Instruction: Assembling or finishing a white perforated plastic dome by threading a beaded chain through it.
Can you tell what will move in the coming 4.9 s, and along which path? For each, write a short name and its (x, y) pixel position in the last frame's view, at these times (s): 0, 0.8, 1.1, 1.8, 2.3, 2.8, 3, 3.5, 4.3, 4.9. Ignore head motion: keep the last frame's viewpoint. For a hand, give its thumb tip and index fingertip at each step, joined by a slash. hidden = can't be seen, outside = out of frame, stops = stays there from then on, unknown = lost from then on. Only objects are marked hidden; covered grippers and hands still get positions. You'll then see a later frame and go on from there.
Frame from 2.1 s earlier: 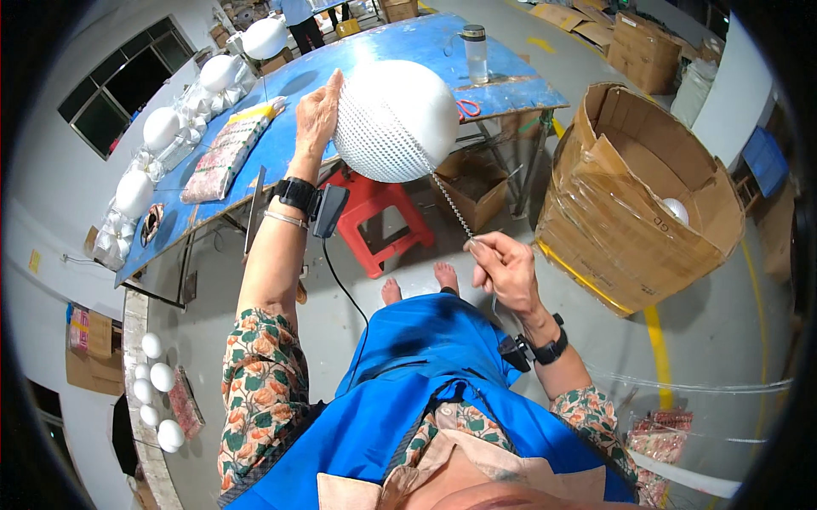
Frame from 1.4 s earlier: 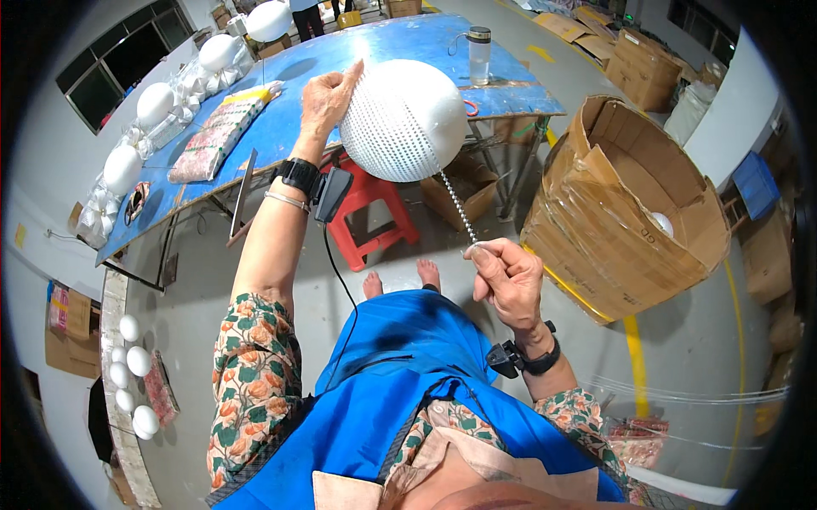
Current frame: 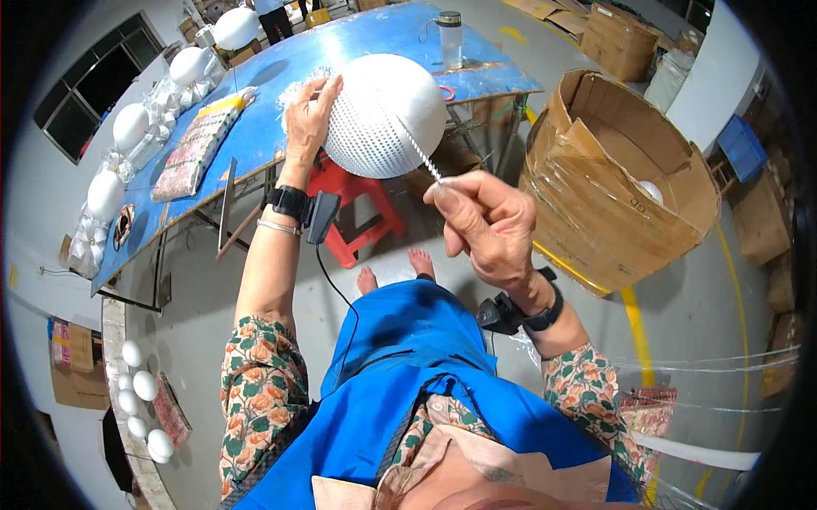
silver beaded chain: (428, 163) (424, 183) (426, 191) (436, 204) (431, 200) (436, 186) (434, 186) (434, 189) (428, 211) (418, 199)
left hand: (336, 94)/(338, 77) (331, 88)/(332, 73) (331, 79)/(330, 79) (356, 76)/(339, 81) (365, 82)/(345, 76) (374, 82)/(346, 72) (372, 83)/(353, 82) (367, 101)/(337, 69) (339, 69)/(333, 79) (343, 75)/(333, 79)
right hand: (444, 193)/(432, 198) (438, 217)/(432, 223) (440, 227)/(433, 233) (450, 246)/(443, 253) (440, 236)/(436, 244) (446, 219)/(441, 227) (443, 217)/(438, 225) (449, 224)/(441, 231) (445, 256)/(438, 263) (429, 227)/(424, 235)

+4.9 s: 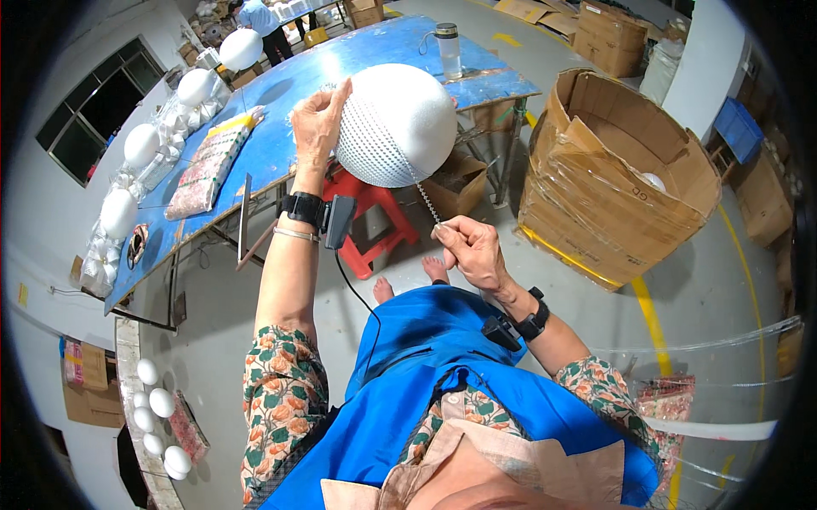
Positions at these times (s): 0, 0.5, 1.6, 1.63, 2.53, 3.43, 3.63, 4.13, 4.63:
white plastic ball: (394, 125) (387, 122) (379, 119) stops
silver beaded chain: (428, 204) (430, 198) (452, 208) (451, 207) (440, 179) (425, 156) (421, 153) (418, 145) (401, 129)
left hand: (347, 91)/(338, 95) (332, 86)/(324, 90) (323, 84)/(326, 93) (322, 82)/(326, 91) (318, 85)/(319, 102) (312, 89)/(317, 103) (320, 87)/(320, 99) (319, 87)/(324, 103) (342, 108)/(304, 99)
right hand: (440, 230)/(436, 239) (445, 222)/(439, 231) (489, 252)/(479, 261) (489, 248)/(479, 257) (460, 197)/(454, 207) (434, 165)/(432, 177) (429, 161)/(427, 174) (425, 150)/(422, 164) (407, 135)/(411, 157)

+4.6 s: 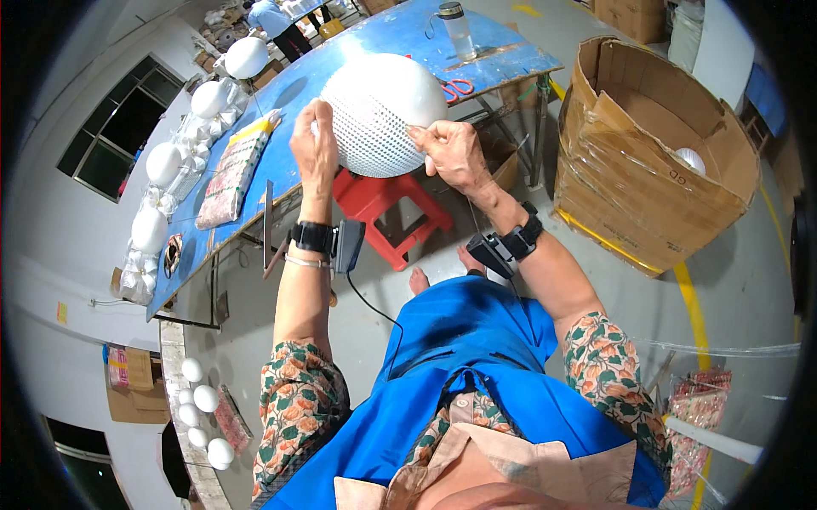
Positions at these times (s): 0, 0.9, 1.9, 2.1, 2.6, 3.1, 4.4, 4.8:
white plastic ball: (383, 115) (392, 123) stops
silver beaded chain: (405, 126) (472, 218) (463, 214) (459, 209) (454, 205) (450, 200) (453, 215) (457, 227)
left hand: (343, 112)/(308, 105) (329, 84)/(333, 105) (359, 108)/(352, 89) (357, 108)/(359, 89) (358, 103)/(341, 87) (356, 85)/(345, 89) (344, 81)/(338, 93) (342, 80)/(342, 91)
right hand: (411, 132)/(420, 153) (505, 271)/(502, 283) (490, 264)/(482, 268) (485, 256)/(479, 262) (472, 240)/(466, 247) (468, 238)/(464, 247) (477, 259)/(473, 267) (485, 282)/(480, 288)

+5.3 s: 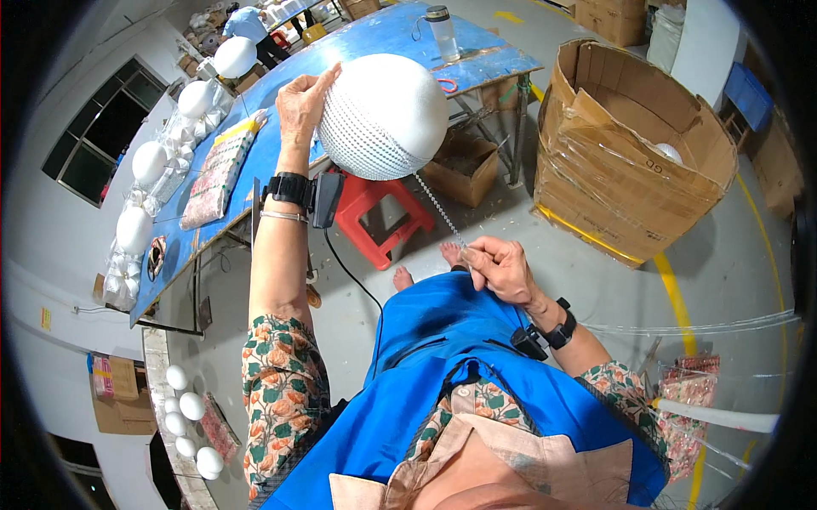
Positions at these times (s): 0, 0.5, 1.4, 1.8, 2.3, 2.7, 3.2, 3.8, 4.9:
silver beaded chain: (439, 208) (438, 192) (445, 181) (439, 190) (436, 175) (431, 164) (423, 148) (428, 162) (432, 152)
left hand: (331, 72)/(324, 84) (329, 76)/(327, 79) (333, 78)/(328, 83) (331, 78)/(326, 84) (322, 76)/(329, 86) (320, 77)/(320, 90) (317, 81)/(318, 87) (304, 77)/(310, 89) (312, 77)/(318, 99)
right hand: (466, 254)/(463, 262) (461, 221)/(456, 232) (467, 212)/(462, 223) (463, 225)/(458, 232) (452, 193)/(449, 204) (444, 175)/(440, 186) (431, 156)/(426, 169) (443, 177)/(439, 190) (448, 165)/(444, 177)

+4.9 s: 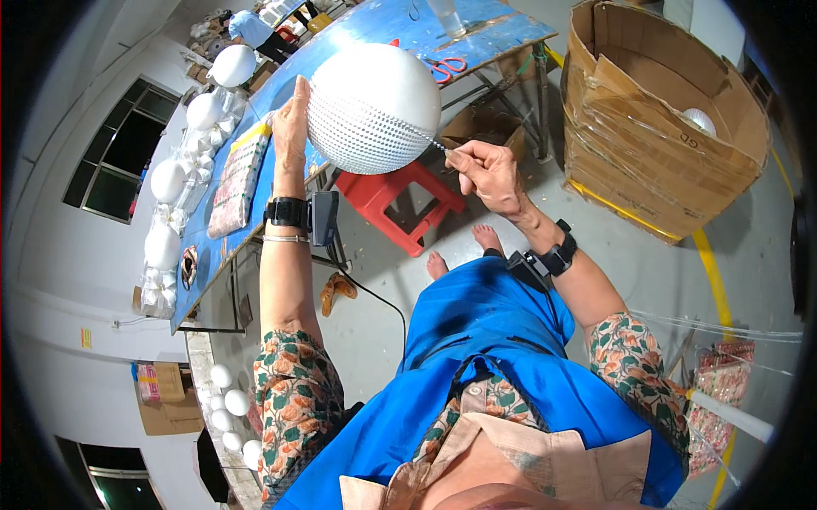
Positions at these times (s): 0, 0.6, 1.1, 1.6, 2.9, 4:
silver beaded chain: (434, 143) (420, 133) (421, 133) (418, 133) (430, 139) (438, 147)
left hand: (300, 82)/(313, 102) (292, 85)/(312, 105) (300, 85)/(308, 86) (298, 81)/(317, 89) (301, 94)/(302, 86) (290, 89)/(324, 103)
right hand: (452, 155)/(450, 167) (431, 140)/(433, 153) (429, 138)/(425, 151) (429, 138)/(429, 147) (436, 147)/(433, 153) (449, 149)/(451, 160)

